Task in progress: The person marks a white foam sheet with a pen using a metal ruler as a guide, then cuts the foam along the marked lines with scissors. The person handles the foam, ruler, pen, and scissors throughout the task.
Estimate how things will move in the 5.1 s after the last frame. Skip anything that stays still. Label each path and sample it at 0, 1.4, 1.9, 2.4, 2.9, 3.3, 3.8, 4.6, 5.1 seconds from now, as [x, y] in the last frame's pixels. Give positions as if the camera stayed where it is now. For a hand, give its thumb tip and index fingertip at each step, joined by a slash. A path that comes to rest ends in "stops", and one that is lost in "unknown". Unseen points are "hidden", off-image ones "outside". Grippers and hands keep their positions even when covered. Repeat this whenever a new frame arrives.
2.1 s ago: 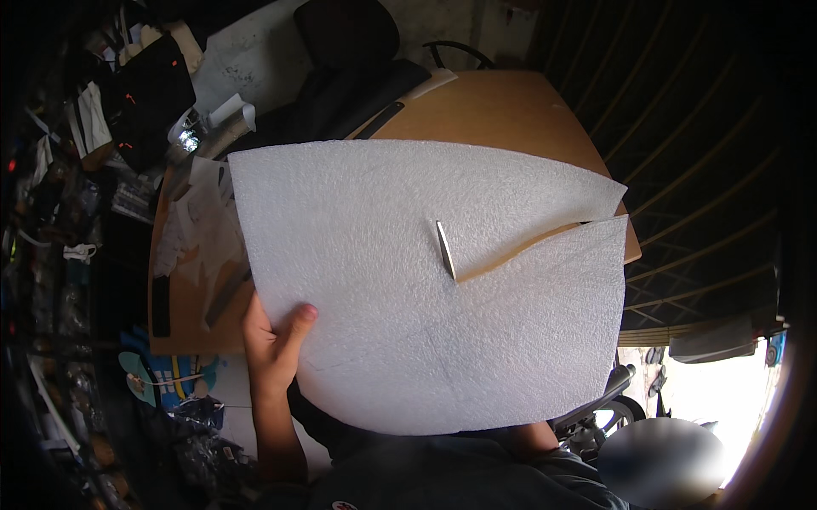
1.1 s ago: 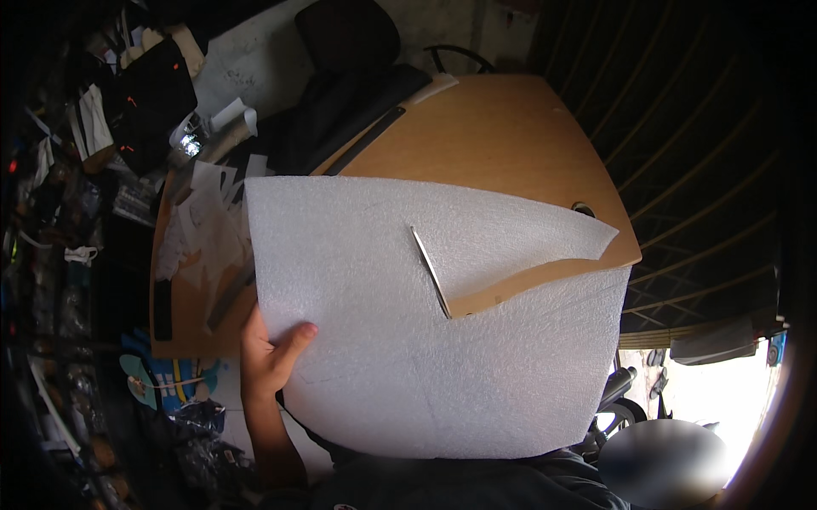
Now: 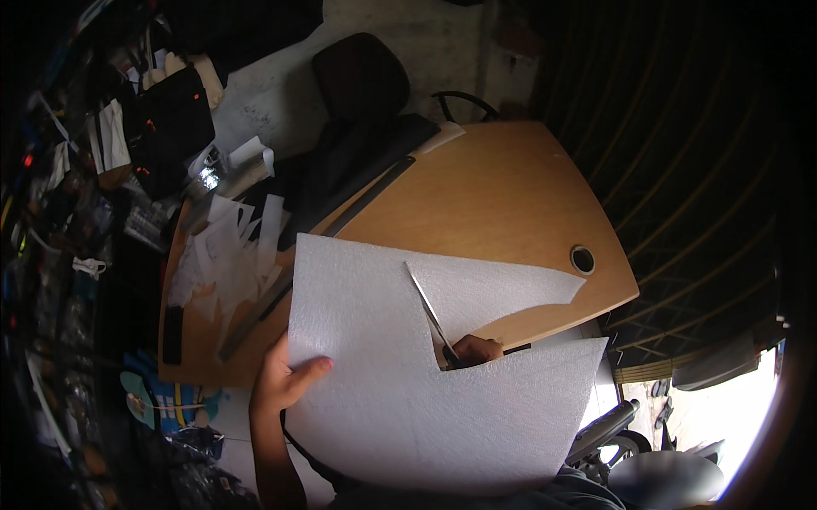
large white foam sheet: [411, 372] [294, 350] [293, 363] [294, 362] [291, 367] [296, 344] [334, 323] [349, 292] [345, 299]
black-handled scissors: [446, 342] [429, 345] [432, 343] [436, 343] [432, 341] [430, 334] [434, 364] [448, 400] [445, 404]
left hand: [330, 361]/[318, 326] [255, 286]/[251, 266] [262, 303]/[263, 279] [265, 306]/[263, 284] [268, 304]/[266, 282] [299, 277]/[293, 248] [407, 369]/[411, 377] [396, 375]/[397, 372] [394, 379]/[390, 385]
right hand: [444, 365]/[447, 359] [432, 392]/[435, 361] [446, 397]/[445, 360] [448, 393]/[451, 360] [442, 383]/[448, 360] [443, 378]/[444, 357] [438, 406]/[427, 395] [466, 453]/[464, 420] [463, 452]/[465, 423]

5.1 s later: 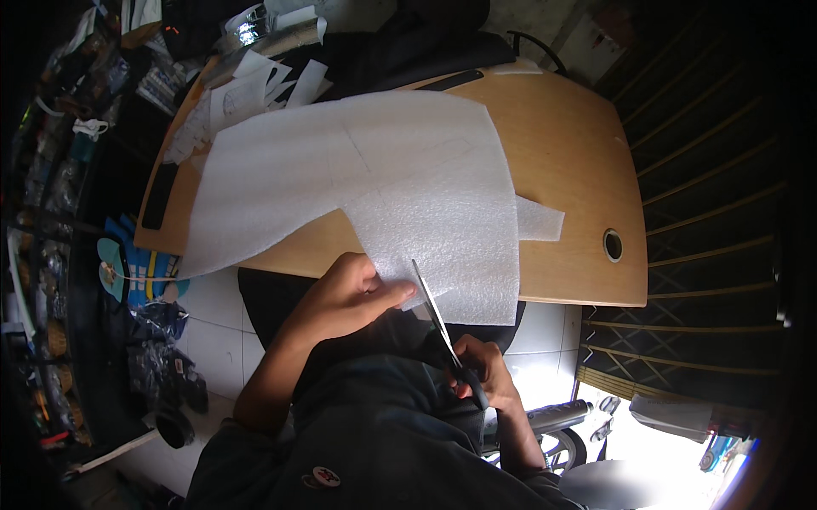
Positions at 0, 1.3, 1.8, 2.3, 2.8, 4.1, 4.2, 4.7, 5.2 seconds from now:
large white foam sheet: [377, 185] [379, 208] [380, 205] [379, 206] [379, 205] [370, 198] [372, 199] [375, 196] [388, 194]
black-handled scissors: [446, 338] [444, 337] [439, 336] [436, 333] [434, 333] [438, 325] [437, 326] [437, 324] [430, 301]
left hand: [405, 292]/[397, 298] [419, 317]/[388, 331] [406, 293]/[389, 314] [412, 302]/[406, 308] [402, 291]/[395, 307] [410, 284]/[382, 313] [405, 284]/[380, 314] [410, 286]/[387, 319] [397, 264]/[395, 261]
right hand: [453, 398]/[456, 365] [452, 396]/[447, 365] [443, 392]/[443, 362] [436, 388]/[445, 365] [433, 382]/[440, 359] [434, 382]/[446, 340] [436, 379]/[445, 338] [435, 381]/[441, 343] [422, 366]/[430, 334]

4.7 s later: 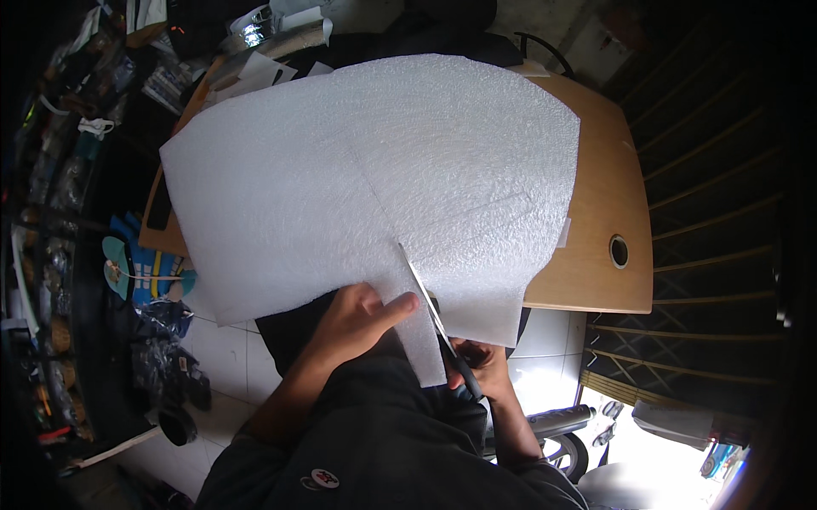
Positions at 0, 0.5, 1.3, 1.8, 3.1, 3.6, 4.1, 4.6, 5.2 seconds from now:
large white foam sheet: [380, 201] [393, 199] [417, 193] [463, 178] [404, 207] [428, 200] [431, 202] [423, 205] [417, 219]
black-handled scissors: [440, 329] [435, 307] [452, 284] [488, 265] [452, 298] [468, 273] [474, 278] [474, 278] [476, 260]
left hand: [414, 292]/[391, 325] [402, 270]/[400, 267] [427, 280]/[437, 280] [327, 278]/[295, 209] [304, 225]/[298, 192] [320, 219]/[320, 180] [326, 243]/[322, 206] [325, 258]/[319, 222] [335, 262]/[328, 229]
right hand: [437, 386]/[444, 348] [425, 371]/[434, 339] [439, 352]/[441, 336] [470, 339]/[471, 321] [457, 350]/[464, 324] [457, 348]/[458, 322] [462, 353]/[448, 314] [462, 354]/[452, 312] [461, 337]/[464, 296]

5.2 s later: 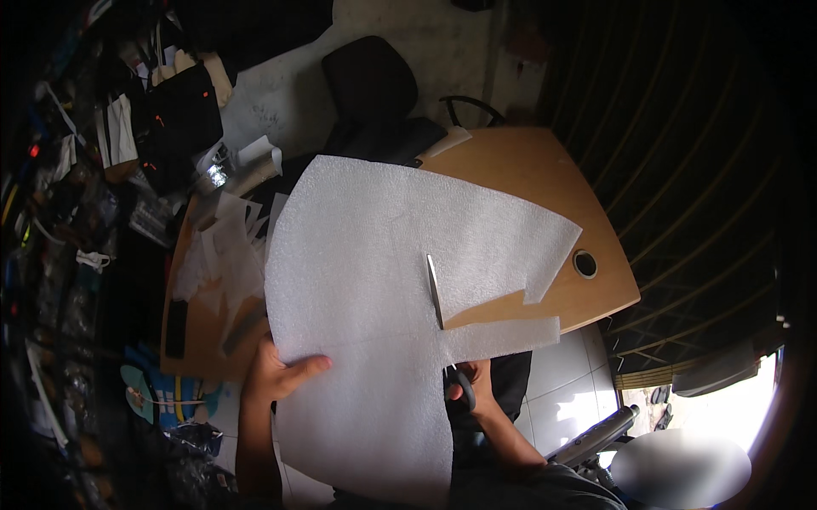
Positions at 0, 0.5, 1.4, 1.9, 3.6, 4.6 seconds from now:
large white foam sheet: [383, 312] [384, 315] [391, 320] [387, 321] [300, 315] [298, 276]
black-handled scissors: [443, 329] [448, 326] [456, 317] [460, 309] [483, 238] [462, 240]
wide white foam offcut: hidden hidden hidden hidden [443, 279] [477, 257]
left hand: [328, 362]/[317, 338] [333, 365]/[322, 339] [340, 368]/[330, 339] [342, 371]/[333, 337] [277, 306]/[258, 283] [305, 251]/[320, 218]
right hand: [448, 394]/[446, 360] [446, 374]/[452, 359] [456, 344]/[457, 347] [456, 344]/[464, 340] [463, 270]/[471, 258] [428, 288]/[440, 265]

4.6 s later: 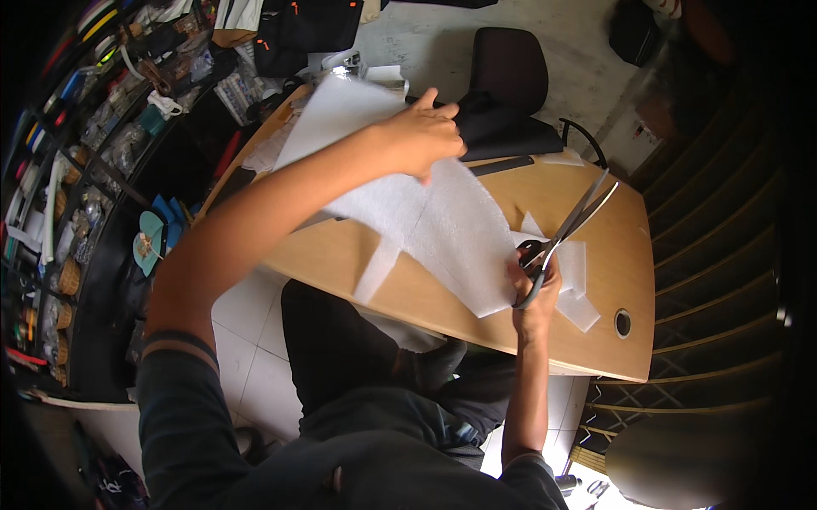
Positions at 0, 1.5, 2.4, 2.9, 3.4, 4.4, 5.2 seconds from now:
large white foam sheet: [402, 198] [445, 217] [439, 244] [437, 244] [437, 246] [473, 259] [476, 255]
black-handled scissors: [557, 242] [460, 388] [465, 372] [465, 370] [465, 370] [464, 378] [463, 379]
left hand: [422, 179]/[449, 158] [473, 304]/[462, 305] [473, 324]/[469, 332] [471, 323]/[470, 333] [471, 324]/[466, 337] [461, 337]/[431, 345] [457, 334]/[439, 343]
right hand: [510, 267]/[527, 254] [447, 405]/[445, 410] [454, 387]/[453, 390] [451, 389]/[451, 395] [456, 390]/[454, 397] [460, 404]/[455, 406] [454, 404]/[459, 404]

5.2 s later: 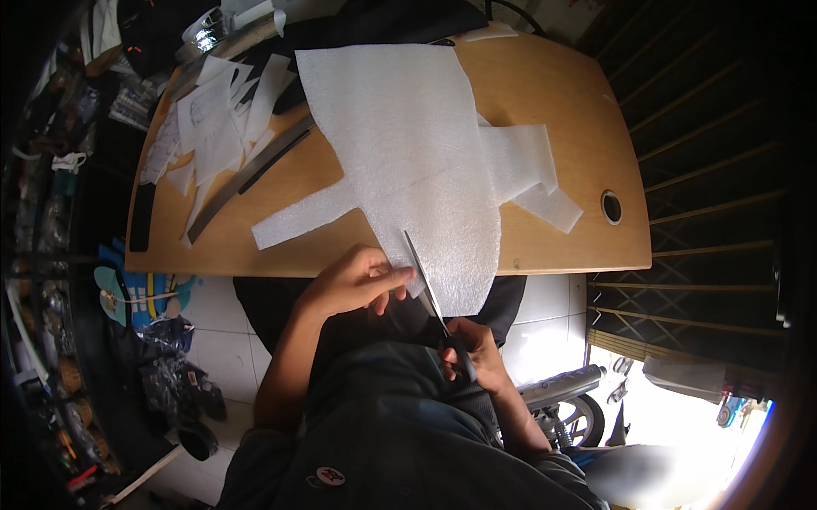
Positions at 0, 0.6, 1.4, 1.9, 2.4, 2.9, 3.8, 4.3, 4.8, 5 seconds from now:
large white foam sheet: [406, 172] [411, 171] [402, 148] [396, 143] [405, 133] [403, 115] [396, 122] [392, 120] [400, 125] [397, 126]
black-handled scissors: [440, 319] [435, 317] [429, 311] [423, 308] [428, 307] [430, 297] [429, 288] [426, 296] stops
left hand: [412, 275]/[398, 289] [403, 271]/[394, 287] [399, 258]/[386, 278] [381, 247]/[383, 251] [391, 254]/[390, 263] [395, 255]/[390, 270] [394, 243]/[385, 260] [371, 224]/[375, 251] [379, 234]/[383, 253] [381, 237]/[385, 255]
right hand: [438, 353]/[445, 346] [436, 359]/[439, 348] [432, 355]/[432, 345] [424, 353]/[431, 348] [429, 356]/[434, 341] [431, 346]/[433, 327] [432, 337]/[438, 327] [429, 344]/[429, 321] [431, 343]/[432, 320] [429, 337]/[440, 327]

